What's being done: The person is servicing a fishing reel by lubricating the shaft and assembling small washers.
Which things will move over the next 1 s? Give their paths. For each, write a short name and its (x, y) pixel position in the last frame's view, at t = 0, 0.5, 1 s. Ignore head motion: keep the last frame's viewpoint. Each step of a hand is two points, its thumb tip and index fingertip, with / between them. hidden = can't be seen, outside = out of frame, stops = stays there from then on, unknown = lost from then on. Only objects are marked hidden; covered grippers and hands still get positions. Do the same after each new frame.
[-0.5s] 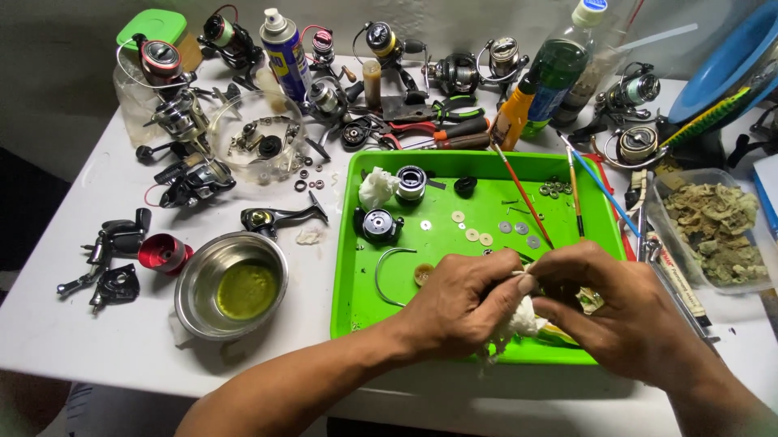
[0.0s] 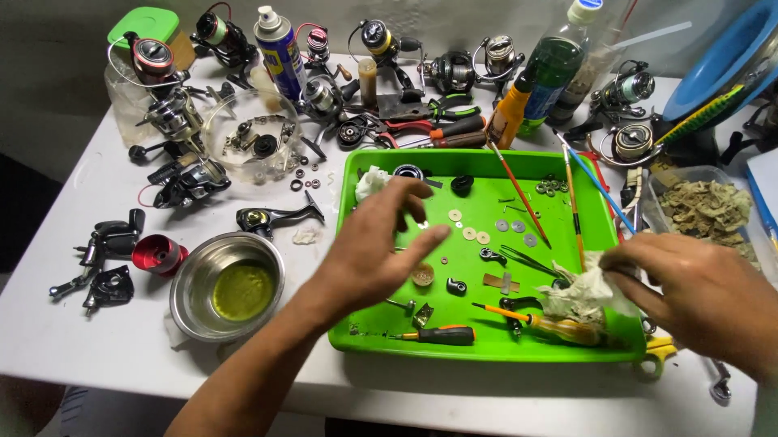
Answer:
thin red paintbrush: (521, 195) (521, 195) (511, 178)
left hand: (448, 233)/(431, 200) (410, 217)/(394, 191) (408, 215)/(397, 196)
right hand: (609, 284)/(606, 269) (512, 197)/(512, 184) (519, 198)/(520, 197)

